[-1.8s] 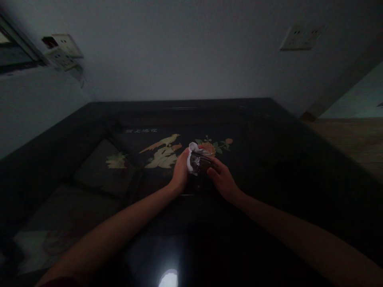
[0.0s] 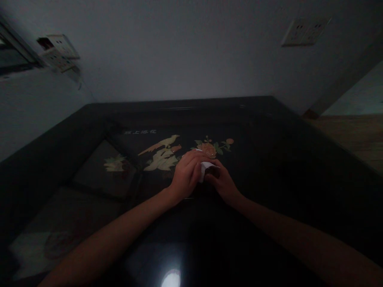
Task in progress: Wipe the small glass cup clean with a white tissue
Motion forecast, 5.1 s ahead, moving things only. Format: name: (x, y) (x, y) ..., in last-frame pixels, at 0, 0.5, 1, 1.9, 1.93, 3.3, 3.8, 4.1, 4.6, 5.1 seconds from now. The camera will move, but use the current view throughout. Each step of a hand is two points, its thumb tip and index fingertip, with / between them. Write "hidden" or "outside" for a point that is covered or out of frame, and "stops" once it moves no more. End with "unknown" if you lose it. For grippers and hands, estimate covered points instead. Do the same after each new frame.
small glass cup: (207, 171) (200, 167) (209, 171) (198, 165) (198, 164) (204, 161) (206, 168) (206, 170) (202, 166) (209, 173)
white tissue: (203, 167) (191, 159) (206, 163) (191, 153) (191, 153) (195, 156) (198, 161) (203, 162) (193, 157) (206, 167)
left hand: (200, 164)/(212, 163) (188, 152)/(199, 155) (203, 165)/(213, 162) (189, 152)/(194, 153) (189, 152)/(194, 153) (190, 148)/(198, 147) (197, 161)/(207, 153) (203, 164)/(212, 155) (188, 151)/(198, 148) (200, 166)/(213, 157)
right hand: (202, 175)/(206, 167) (204, 173)/(205, 166) (201, 175)/(207, 167) (204, 172)/(207, 160) (204, 171)/(206, 160) (212, 167)/(205, 157) (210, 172)/(198, 163) (204, 175)/(201, 167) (202, 176)/(202, 161) (202, 177)/(200, 165)

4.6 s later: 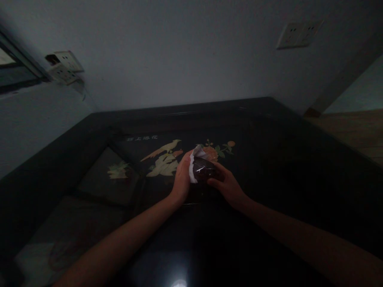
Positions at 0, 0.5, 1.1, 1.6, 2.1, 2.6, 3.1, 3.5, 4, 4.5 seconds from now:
small glass cup: (204, 170) (212, 176) (204, 169) (211, 177) (203, 170) (210, 174) (203, 171) (205, 172) (208, 174) (201, 171)
white tissue: (195, 161) (208, 171) (195, 160) (211, 169) (192, 159) (207, 167) (192, 160) (197, 164) (202, 171) (192, 161)
left hand: (189, 155)/(200, 152) (202, 170)/(215, 161) (191, 153)/(202, 154) (204, 166)/(216, 159) (190, 155)/(199, 155) (201, 165)/(213, 157) (190, 155)/(198, 156) (192, 156)/(203, 155) (198, 162)/(212, 161) (189, 155)/(197, 160)
right hand: (204, 180)/(204, 164) (205, 182)/(203, 169) (212, 177)/(200, 169) (204, 178)/(205, 179) (208, 177)/(200, 165) (205, 177)/(202, 172) (206, 177)/(201, 164) (206, 178)/(200, 165) (203, 179)/(201, 169) (206, 178)/(199, 166)

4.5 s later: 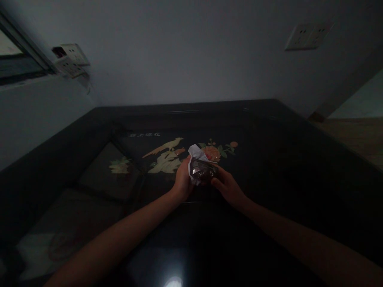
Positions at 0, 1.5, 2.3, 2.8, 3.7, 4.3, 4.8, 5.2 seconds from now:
small glass cup: (203, 171) (209, 174) (204, 173) (212, 178) (207, 173) (209, 173) (203, 169) (203, 162)
white tissue: (194, 159) (202, 168) (195, 161) (210, 171) (197, 165) (201, 164) (196, 163) (192, 161)
left hand: (192, 154)/(200, 159) (196, 158)/(210, 159) (194, 153)/(208, 158) (204, 167)/(217, 164) (192, 155)/(207, 157) (198, 155)/(210, 155) unknown
right hand: (209, 178)/(202, 165) (210, 180)/(203, 167) (210, 180)/(203, 167) (207, 179)/(205, 178) (211, 181)/(203, 166) (207, 177)/(204, 165) (211, 174)/(209, 164) (208, 170)/(208, 167)

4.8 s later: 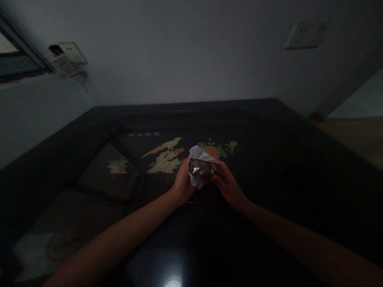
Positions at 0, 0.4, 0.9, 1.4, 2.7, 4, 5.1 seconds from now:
small glass cup: (202, 169) (202, 162) (210, 173) (207, 172) (205, 174) stops
white tissue: (195, 163) (191, 161) (202, 168) (196, 163) hidden (196, 163) (194, 162)
right hand: (210, 175)/(208, 164) (208, 171)/(207, 167) (207, 179)/(201, 163) (215, 177)/(204, 163) (213, 180)/(200, 167) (209, 184)/(202, 167) (210, 182)/(201, 166)

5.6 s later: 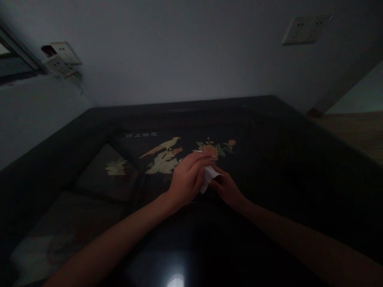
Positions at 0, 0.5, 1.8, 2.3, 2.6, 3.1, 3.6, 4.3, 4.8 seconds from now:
small glass cup: (211, 180) (203, 171) (202, 173) (212, 179) (205, 174) (209, 176) (207, 175) (209, 176) (205, 175)
white tissue: (208, 175) hidden (193, 162) (206, 174) (205, 173) (203, 171) (195, 170) (202, 171) (194, 167)

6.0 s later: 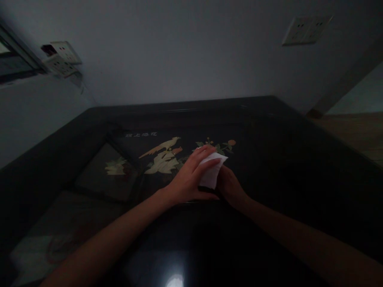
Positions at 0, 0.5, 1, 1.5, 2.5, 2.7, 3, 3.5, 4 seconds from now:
small glass cup: (211, 177) (211, 165) (217, 165) (218, 165) (222, 166) (221, 167) (221, 169) (221, 172) (220, 167)
white tissue: (211, 169) (191, 158) (191, 155) (204, 167) (210, 171) (209, 174) (215, 177) (212, 169) (210, 178)
left hand: (219, 198)/(221, 159) (194, 156)/(199, 150) (196, 158)/(190, 145) (204, 169)/(214, 160) (209, 181)/(220, 164) (208, 183)/(221, 171) (215, 189)/(230, 175) (208, 181)/(220, 162) (211, 186)/(217, 173)
right hand: (214, 167)/(208, 168) (226, 158)/(215, 157) (230, 154)/(216, 156) (229, 153)/(215, 155) (232, 153)/(213, 159) (231, 154)/(214, 160) (226, 156)/(211, 164) (225, 157)/(213, 160) (227, 155)/(215, 161)

